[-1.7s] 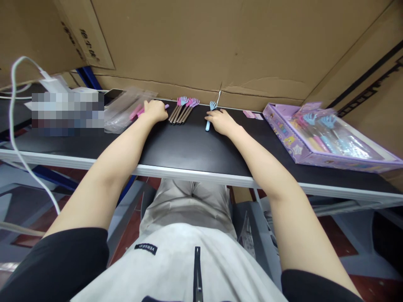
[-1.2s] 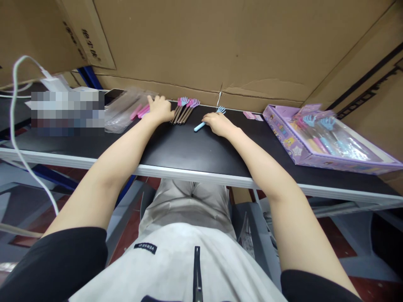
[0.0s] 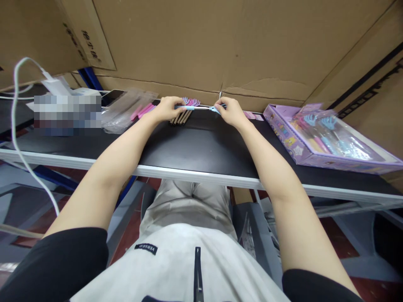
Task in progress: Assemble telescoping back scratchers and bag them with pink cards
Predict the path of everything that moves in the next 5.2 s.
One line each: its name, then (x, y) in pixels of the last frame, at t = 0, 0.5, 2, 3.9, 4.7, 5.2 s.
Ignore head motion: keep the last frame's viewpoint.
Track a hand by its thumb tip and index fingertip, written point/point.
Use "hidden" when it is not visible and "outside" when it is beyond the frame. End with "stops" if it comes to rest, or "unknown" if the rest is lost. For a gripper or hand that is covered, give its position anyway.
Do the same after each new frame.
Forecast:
blue telescoping back scratcher: (201, 107) (205, 104) (214, 95) (210, 96) (214, 91) (208, 106)
left hand: (187, 109)/(186, 109) (192, 107)/(191, 108) (173, 97)/(170, 100) unknown
right hand: (210, 104)/(211, 107) (208, 94)/(214, 102) (263, 77)/(258, 92) (232, 80)/(226, 91) (262, 86)/(259, 90) (217, 92)/(217, 98)

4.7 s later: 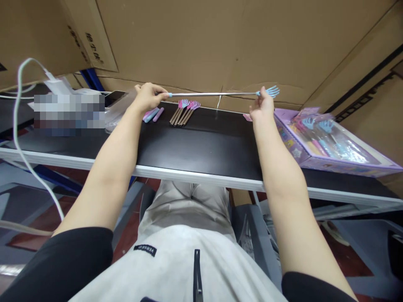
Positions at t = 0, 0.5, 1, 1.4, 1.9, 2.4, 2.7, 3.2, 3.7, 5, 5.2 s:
blue telescoping back scratcher: (214, 94) (209, 109) (203, 110) (203, 118) (215, 118) stops
clear plastic bag: hidden hidden hidden hidden hidden hidden hidden hidden (128, 109) (140, 97) (146, 97)
left hand: (175, 91)/(172, 98) (200, 115)/(198, 119) (204, 111)/(202, 117) (201, 116)/(200, 125) (200, 128)/(203, 128) (200, 129)/(202, 128) (200, 129)/(201, 128) (182, 109)/(187, 109) (145, 111)/(135, 100) (135, 98)/(129, 82) unknown
right hand: (262, 90)/(258, 94) (218, 95)/(218, 101) (206, 98)/(205, 109) (200, 120)/(198, 121) (215, 120)/(211, 122) (216, 124)/(216, 123) (216, 124)/(217, 123) (216, 121)/(221, 121) (219, 121)/(225, 120) (219, 122)/(223, 121) (216, 115)/(219, 115)

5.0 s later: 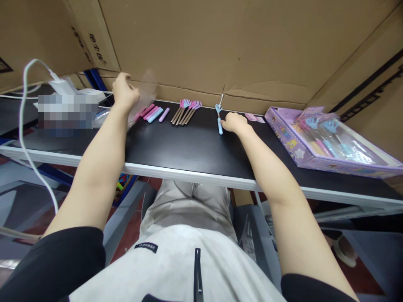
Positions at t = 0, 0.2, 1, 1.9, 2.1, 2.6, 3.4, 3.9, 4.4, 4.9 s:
clear plastic bag: (142, 96) (148, 96) (177, 96) (173, 92) (175, 94) (181, 96) (173, 107) (170, 114) (161, 112) (156, 111)
right hand: (221, 122)/(225, 120) (218, 114)/(220, 114) (196, 122)/(199, 119) (208, 104)/(213, 104) (203, 106)/(208, 105) (204, 108)/(211, 108) (193, 114)/(201, 113) (202, 102)/(209, 111) (220, 127)/(224, 122) (237, 120)/(234, 119)

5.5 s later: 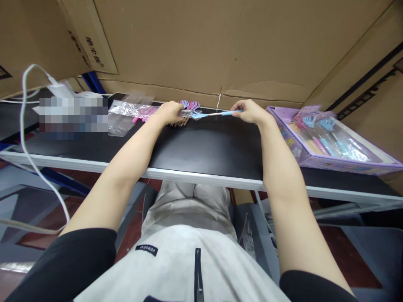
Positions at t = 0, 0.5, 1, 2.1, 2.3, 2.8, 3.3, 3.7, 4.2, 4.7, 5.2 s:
blue telescoping back scratcher: (216, 114) (215, 114) (210, 115) (188, 116) (183, 115) (174, 116) (173, 116) (174, 115) (182, 112) (198, 113) (206, 125)
clear plastic bag: (154, 112) (155, 111) (157, 112) (164, 112) (164, 113) (167, 112) (167, 113) (170, 113) (182, 112) (200, 117) (207, 128)
left hand: (182, 119)/(181, 115) (185, 122)/(183, 117) (187, 124)/(183, 116) (189, 120)/(187, 117) (191, 120)/(189, 117) (195, 123)/(193, 122) (194, 122)/(191, 121) (195, 122)/(193, 121) (198, 116)/(200, 119) (207, 124)/(215, 125) (209, 134)/(214, 131)
right hand: (226, 116)/(229, 115) (226, 115)/(228, 114) (222, 117)/(224, 115) (206, 121)/(209, 118) (200, 119)/(204, 119) (192, 124)/(202, 124) (191, 122)/(200, 126) (193, 123)/(200, 128) (194, 127)/(196, 132) (238, 88)/(236, 98) (261, 117)/(258, 112)

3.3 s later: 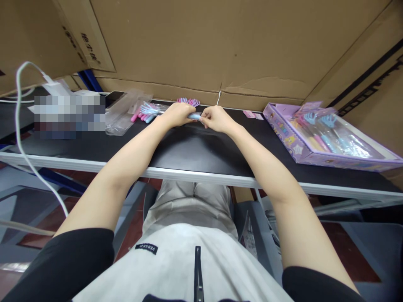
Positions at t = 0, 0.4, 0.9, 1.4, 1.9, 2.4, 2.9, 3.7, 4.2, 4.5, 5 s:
blue telescoping back scratcher: (172, 113) (173, 112) (181, 110) (198, 110) (205, 122) (204, 123) (204, 122) (203, 123) (201, 123) (198, 123) (197, 126)
clear plastic bag: (166, 111) (169, 111) (181, 110) (199, 114) (207, 126) (204, 125) (203, 124) (202, 125) (200, 124) (197, 124) (195, 127)
small pink card: (249, 114) (249, 114) (249, 114) (249, 114) (249, 114) (249, 114) (249, 114) (247, 112) (247, 107) (238, 96) (224, 111)
left hand: (193, 120)/(191, 119) (194, 120)/(193, 119) (197, 114)/(199, 116) (207, 122)/(215, 123) (209, 132)/(214, 129) (198, 129)/(207, 132) (195, 127)/(203, 130) (197, 129)/(200, 130) (194, 128)/(197, 131) (190, 127)/(194, 129) (188, 128)/(191, 132)
right hand: (191, 120)/(200, 124) (193, 121)/(200, 126) (194, 125)/(195, 130) (238, 85)/(236, 95) (262, 114)/(258, 109) (260, 122)/(256, 114) (260, 114)/(259, 114) (248, 118)/(258, 112) (255, 110)/(251, 108) (245, 99)/(245, 99) (228, 112)/(229, 111)

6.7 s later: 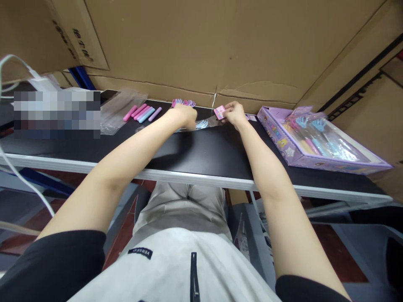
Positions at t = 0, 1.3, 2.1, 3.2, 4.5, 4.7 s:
blue telescoping back scratcher: (184, 128) (171, 129) (171, 129) (171, 128) (175, 126) (175, 127)
clear plastic bag: (182, 128) (171, 129) (171, 129) (171, 128) (175, 126) (175, 127)
left hand: (195, 129)/(195, 123) (213, 128)/(211, 116) (215, 127)/(210, 118) (216, 125)/(213, 116) (212, 126)/(209, 116) (212, 125)/(209, 116)
right hand: (219, 115)/(224, 107) (215, 116)/(215, 110) (216, 118)/(215, 104) (215, 115)/(216, 113) stops

